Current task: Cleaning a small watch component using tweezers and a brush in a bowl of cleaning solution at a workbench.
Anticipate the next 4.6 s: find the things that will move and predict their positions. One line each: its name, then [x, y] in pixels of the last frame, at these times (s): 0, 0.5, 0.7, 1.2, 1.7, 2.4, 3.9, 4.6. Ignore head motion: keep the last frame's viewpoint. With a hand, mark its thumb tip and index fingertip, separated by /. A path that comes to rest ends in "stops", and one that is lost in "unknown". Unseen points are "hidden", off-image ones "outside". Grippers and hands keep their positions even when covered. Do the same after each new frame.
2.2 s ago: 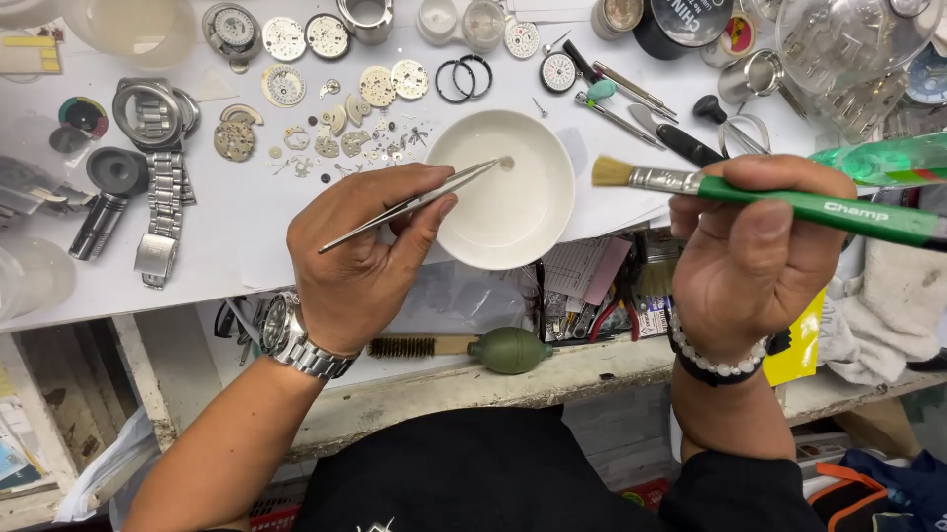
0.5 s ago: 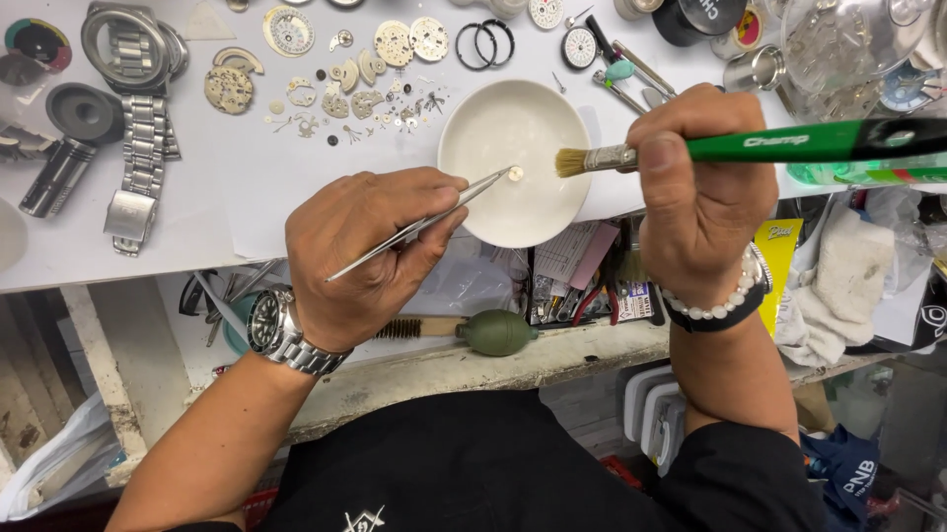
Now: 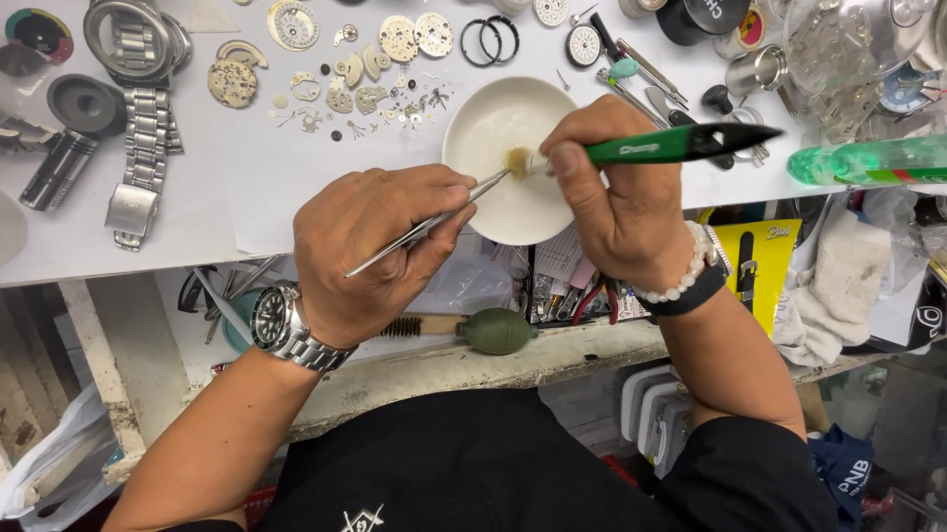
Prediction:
green-handled paintbrush: [644, 148] [770, 151] [687, 166] [742, 154] [709, 158] [653, 151] [648, 160] [662, 154]
left hand: [470, 203]/[459, 193] [469, 212]/[457, 200] [473, 215]/[464, 202] [471, 226]/[452, 192] [464, 240]/[453, 205] [475, 214]/[466, 198] stops
right hand: [567, 150]/[552, 147] [668, 137]/[643, 146] [602, 150]/[589, 152] [648, 140]/[630, 141] [625, 149]/[604, 143] [581, 165]/[566, 171] [571, 161]/[562, 170] [584, 149]/[579, 158]

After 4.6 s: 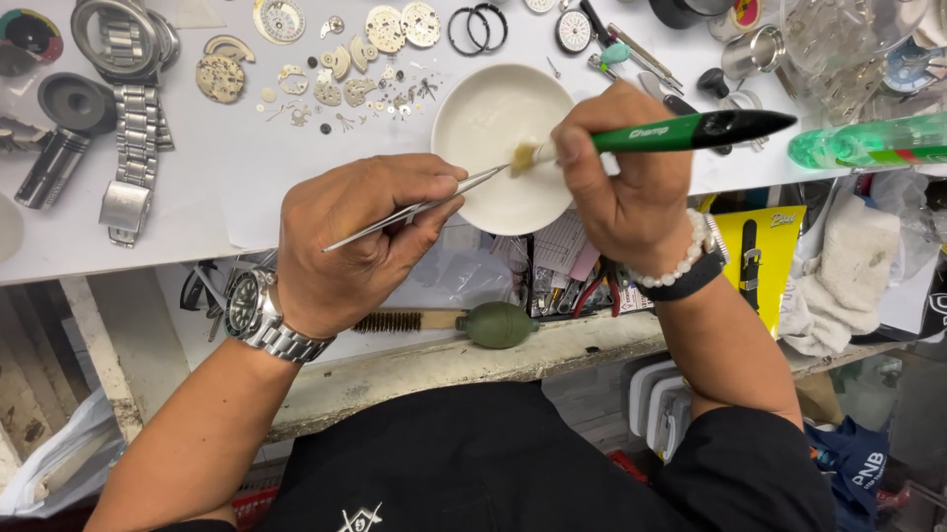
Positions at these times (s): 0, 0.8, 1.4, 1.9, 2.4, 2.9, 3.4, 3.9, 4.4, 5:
metal tweezers: [416, 208] [413, 209] [416, 207] [412, 238] [427, 243] [452, 255] [453, 261] [386, 126] [399, 124] [149, 103]
green-handled paintbrush: [651, 136] [644, 140] [645, 142] [687, 140] [655, 161] [633, 129] [636, 121] [658, 231] [661, 211] [745, 142]
small pale watch wheel: hidden hidden hidden [521, 186] hidden hidden hidden [506, 176] [507, 178] [356, 141]
left hand: [458, 197]/[444, 185] [456, 196]/[445, 183] [458, 197]/[444, 185] [445, 240]/[452, 221] [449, 239]/[464, 230] [468, 242]/[467, 239] [471, 246]/[471, 245] [439, 136]/[411, 128] [448, 139]/[426, 134] [240, 106]/[187, 89]
right hand: [572, 133]/[568, 144] [561, 148]/[553, 161] [561, 151]/[550, 160] [604, 141]/[584, 139] [586, 158]/[565, 165] [570, 138]/[557, 146] [565, 132]/[558, 141] [600, 198]/[582, 182] [603, 185]/[580, 187] [697, 127]/[666, 125]

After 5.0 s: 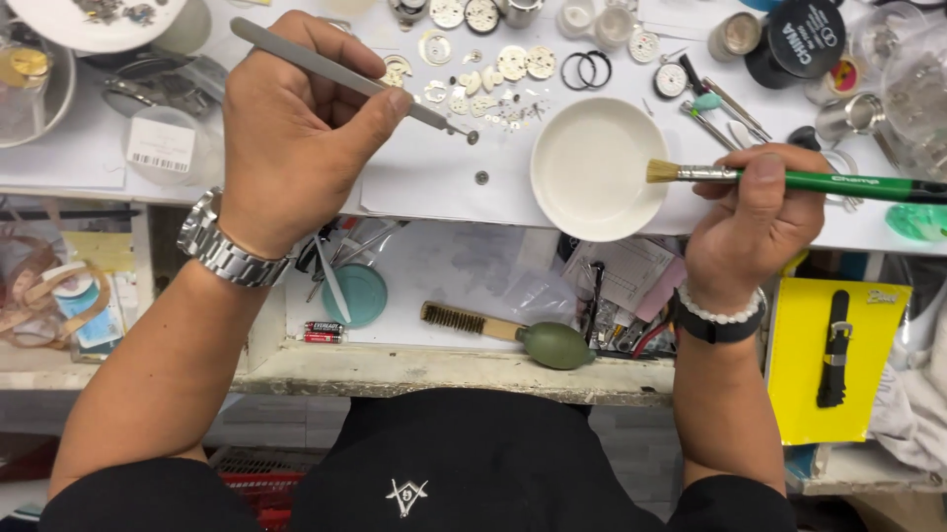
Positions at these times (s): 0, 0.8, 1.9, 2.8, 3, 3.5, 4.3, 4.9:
metal tweezers: [351, 80] [274, 83] [419, 253] [542, 248] stops
green-handled paintbrush: [821, 182] [798, 181] [789, 249] [721, 131] [712, 136] [705, 141] [718, 133] [717, 127]
small pale watch wheel: [472, 137] [427, 134] stops
small dark round watch gear: [481, 177] [481, 177] [486, 177] hidden hidden hidden hidden [603, 183]
left hand: [404, 92]/[376, 74] [334, 89]/[297, 65] [423, 238]/[436, 241] [561, 240]/[553, 242] [558, 240]/[554, 240] [556, 237]/[556, 237] [554, 236]/[553, 238] [549, 232]/[557, 230]
right hand: [773, 162]/[745, 162] [767, 164]/[737, 165] [755, 220]/[741, 204] [658, 137]/[658, 145] [649, 137]/[649, 145] [637, 151]/[632, 158] [653, 136]/[651, 145] [654, 131]/[655, 140]

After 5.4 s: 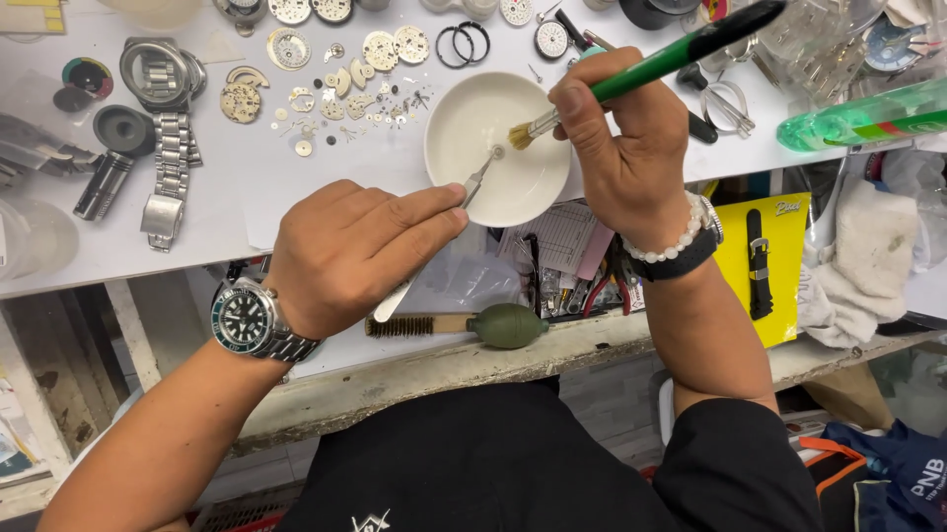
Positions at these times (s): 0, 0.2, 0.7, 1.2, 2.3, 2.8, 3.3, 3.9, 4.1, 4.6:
metal tweezers: [436, 236] [440, 235] [436, 234] [435, 229] [437, 219] [438, 234] [434, 230] [409, 220] [419, 228] [424, 227]
green-handled paintbrush: [644, 72] [617, 68] [589, 71] [589, 63] [628, 54] [584, 90] [584, 60] [652, 56] [654, 60] [574, 51]
small dark round watch gear: [497, 152] [500, 150] hidden hidden [493, 131] hidden hidden [488, 145] [488, 146] hidden
left hand: [448, 220]/[457, 212] [446, 218]/[459, 215] [449, 225]/[454, 218] [447, 222]/[452, 215] [437, 205]/[456, 195] [446, 224]/[457, 216] [446, 218]/[454, 210] [425, 212]/[432, 197] [433, 220]/[440, 205] [428, 213]/[444, 207]
right hand: [572, 88]/[565, 94] [554, 84]/[552, 95] [522, 97]/[521, 105] [524, 81]/[529, 88] [563, 68]/[559, 77] [523, 110]/[519, 127] [526, 79]/[523, 93] [593, 65]/[582, 76] [578, 77]/[567, 88] [521, 68]/[520, 83]

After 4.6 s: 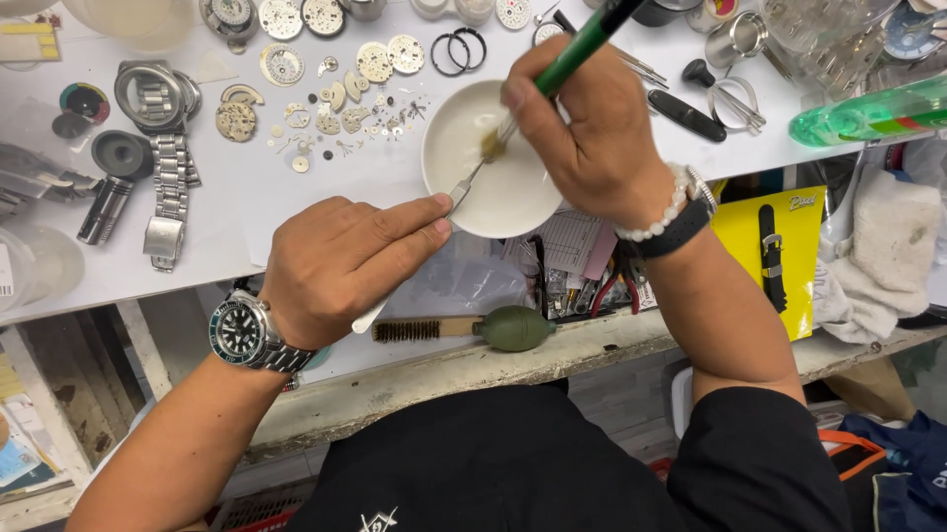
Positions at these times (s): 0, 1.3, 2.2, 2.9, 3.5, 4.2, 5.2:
metal tweezers: [422, 244] [422, 249] [426, 248] [392, 167] [442, 268] [391, 192] [384, 173]
green-handled paintbrush: [570, 61] [572, 77] [581, 71] [746, 127] [647, 117] [677, 107] [821, 166]
left hand: [425, 229]/[441, 223] [426, 238]/[444, 228] [428, 240]/[446, 227] [434, 174]/[414, 162] [450, 262]/[466, 245] [437, 189]/[411, 169] [437, 169]/[410, 167]
right hand: [516, 80]/[516, 94] [510, 113]/[509, 122] [517, 99]/[520, 102] [666, 128]/[645, 130] [583, 128]/[576, 131] [607, 116]/[589, 123] [689, 142]/[675, 142]

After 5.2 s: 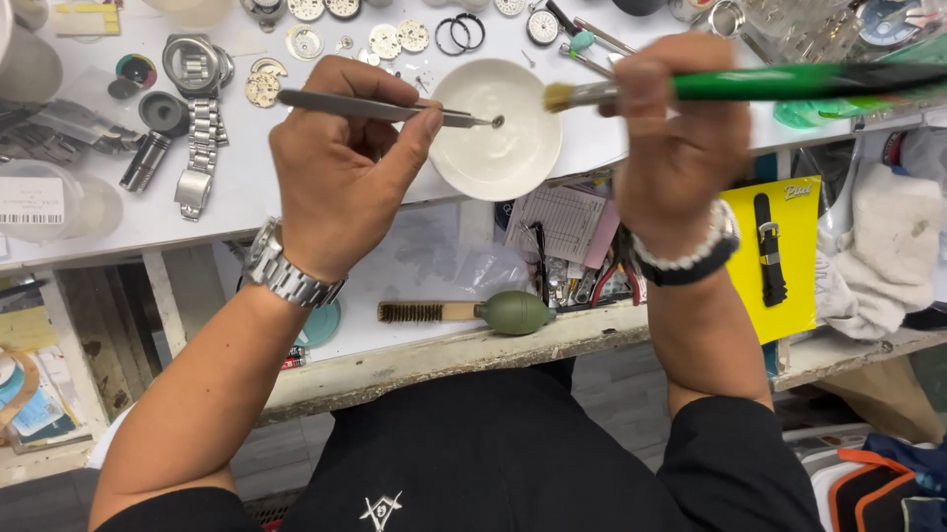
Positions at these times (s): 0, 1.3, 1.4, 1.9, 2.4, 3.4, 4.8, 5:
metal tweezers: [385, 111] [315, 286] [314, 286] [318, 282] [293, 277] [497, 295] [419, 288] [416, 289]
green-handled paintbrush: [762, 84] [635, 79] [634, 80] [633, 82] [623, 83] [587, 117] stops
small dark round watch gear: [497, 121] [345, 201] [345, 199] [346, 196] [324, 189] [341, 185] [376, 281] [373, 282]
left hand: [431, 109]/[408, 107] [309, 265]/[335, 263] [305, 266]/[334, 263] [311, 265]/[333, 263] [285, 251]/[310, 255] [344, 201]/[325, 185] [380, 288]/[380, 269] [384, 290]/[379, 268]
right hand: [646, 68]/[638, 76] [605, 90]/[656, 88] [605, 90]/[654, 88] [605, 91]/[647, 85] [611, 99]/[645, 88] [492, 292]/[479, 287] [426, 295]/[409, 274] [423, 295]/[404, 275]

